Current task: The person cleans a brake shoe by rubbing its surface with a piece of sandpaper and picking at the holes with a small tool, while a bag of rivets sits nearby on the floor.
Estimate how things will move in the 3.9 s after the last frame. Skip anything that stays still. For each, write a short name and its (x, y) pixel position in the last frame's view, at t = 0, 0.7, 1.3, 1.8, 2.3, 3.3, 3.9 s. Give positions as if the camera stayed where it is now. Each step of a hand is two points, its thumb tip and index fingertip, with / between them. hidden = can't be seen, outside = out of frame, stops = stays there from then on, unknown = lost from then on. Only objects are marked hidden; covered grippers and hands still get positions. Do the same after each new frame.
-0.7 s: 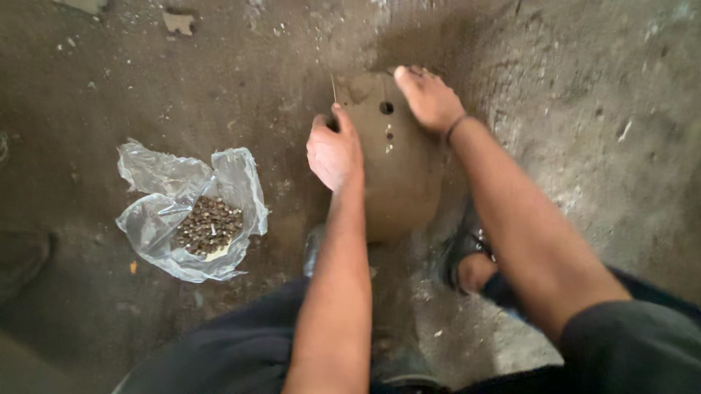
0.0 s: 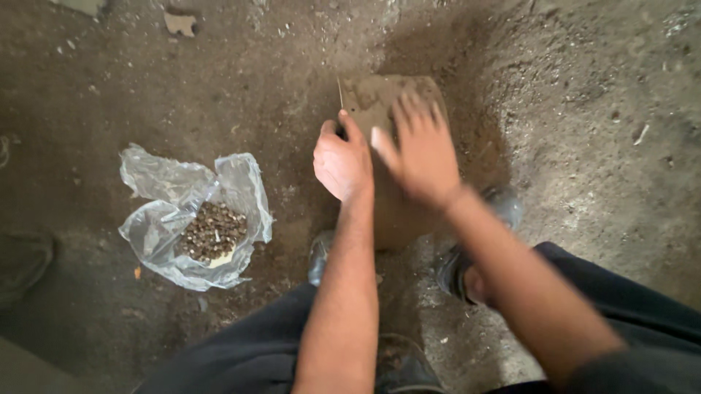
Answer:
brown sandpaper piece: hidden hidden hidden hidden (441, 98) (453, 154) (453, 154)
left hand: (343, 112)/(342, 132) (340, 113)/(338, 128) (341, 115)/(340, 133) (339, 117)/(337, 136) (344, 117)/(332, 132) (304, 64)/(305, 92) (350, 41)/(337, 53)
right hand: (375, 140)/(394, 106) (407, 150)/(431, 116) (405, 137)/(426, 104) (412, 125)/(429, 94) (419, 113)/(429, 89) (501, 59)/(474, 69) outside

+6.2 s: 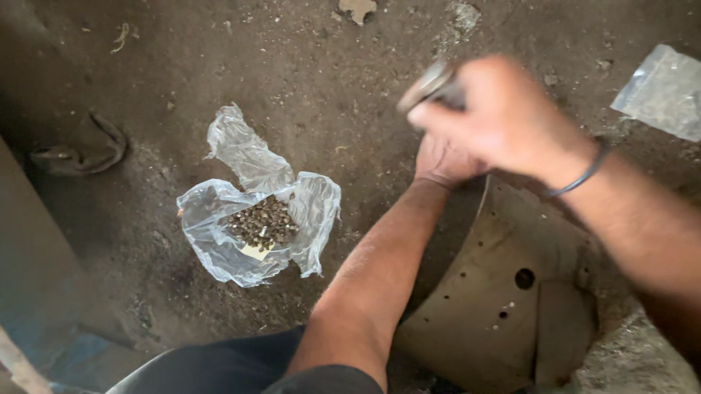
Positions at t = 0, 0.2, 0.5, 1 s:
small metal tool: (432, 86) (568, 57) hidden hidden
left hand: (467, 142)/(458, 126) (512, 131)/(491, 133) (510, 132)/(485, 141) (507, 134)/(483, 143)
right hand: (423, 116)/(416, 105) (530, 78)/(541, 67) outside outside

